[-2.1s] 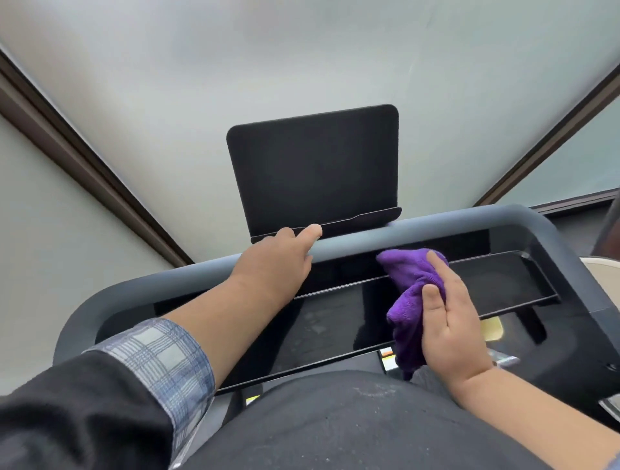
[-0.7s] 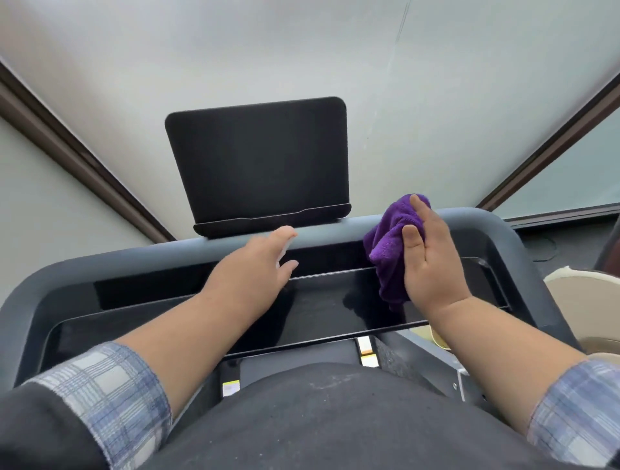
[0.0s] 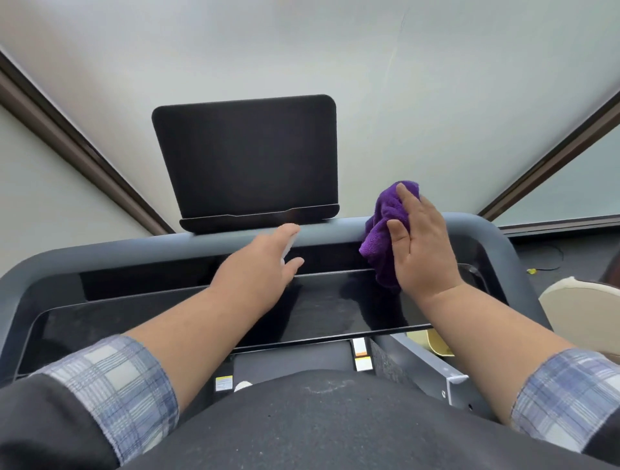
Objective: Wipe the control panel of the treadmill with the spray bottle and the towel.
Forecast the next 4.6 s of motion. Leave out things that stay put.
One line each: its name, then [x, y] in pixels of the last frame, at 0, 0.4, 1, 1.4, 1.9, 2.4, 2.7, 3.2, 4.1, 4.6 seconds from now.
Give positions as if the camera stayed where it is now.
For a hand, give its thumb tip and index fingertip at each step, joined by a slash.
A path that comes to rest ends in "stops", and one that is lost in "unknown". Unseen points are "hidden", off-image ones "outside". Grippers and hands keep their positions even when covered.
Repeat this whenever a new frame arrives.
purple towel: [386, 233] [354, 242] [275, 255] [215, 259] [133, 262] [234, 248] [315, 246] [309, 250] [319, 251] [311, 260]
small white spray bottle: [285, 254] [228, 310] [126, 330] [77, 334] [78, 336] [161, 313] [216, 305] [229, 307] [204, 322] [251, 310]
left hand: [298, 256]/[293, 223] [243, 308]/[239, 272] [148, 331]/[152, 289] [102, 336]/[107, 293] [106, 338]/[108, 295] [184, 321]/[194, 281] [236, 314]/[250, 274] [249, 314]/[262, 275] [223, 335]/[242, 296] [269, 331]/[292, 295]
right hand: [393, 218]/[400, 188] [325, 259]/[344, 214] [243, 272]/[266, 232] [178, 278]/[204, 241] [91, 290]/[90, 245] [211, 271]/[217, 243] [300, 262]/[308, 241] [282, 264]/[289, 240] [300, 265]/[307, 244] [307, 265]/[320, 241]

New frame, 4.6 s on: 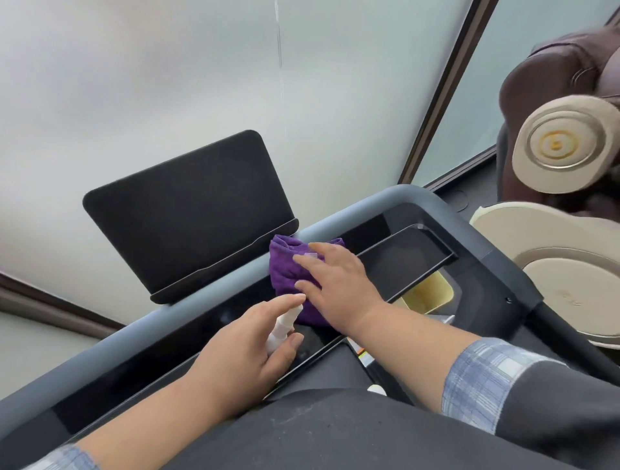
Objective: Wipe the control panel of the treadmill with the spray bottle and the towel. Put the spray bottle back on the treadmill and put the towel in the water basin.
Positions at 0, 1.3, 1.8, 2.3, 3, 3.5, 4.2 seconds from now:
purple towel: [298, 273] [425, 284] [572, 448] outside hidden hidden outside
small white spray bottle: [279, 333] [409, 263] [510, 350] outside hidden hidden outside
left hand: [302, 345]/[310, 301] [425, 272]/[428, 237] [512, 383]/[556, 357] outside unknown
right hand: [298, 279]/[298, 255] [433, 262]/[417, 258] outside/[590, 423] outside unknown

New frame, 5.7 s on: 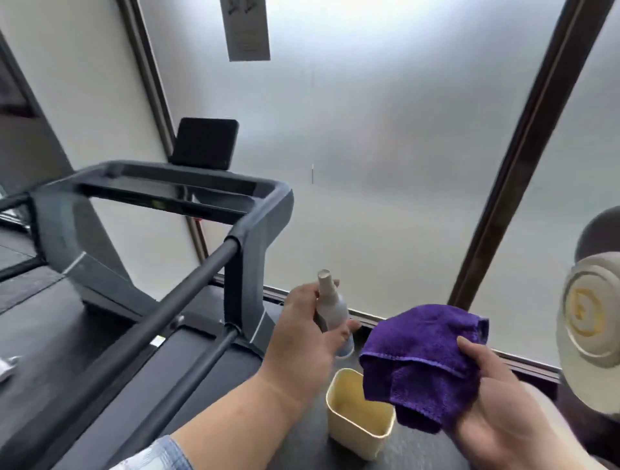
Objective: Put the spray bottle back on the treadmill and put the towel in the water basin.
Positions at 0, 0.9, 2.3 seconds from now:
purple towel: [422, 366] [285, 212] [389, 349]
small white spray bottle: [333, 314] [242, 179] hidden
left hand: [356, 324]/[337, 285] [250, 179]/[241, 167] [374, 348]/[380, 338]
right hand: [449, 337]/[417, 326] [300, 198]/[288, 194] [395, 349]/[407, 333]

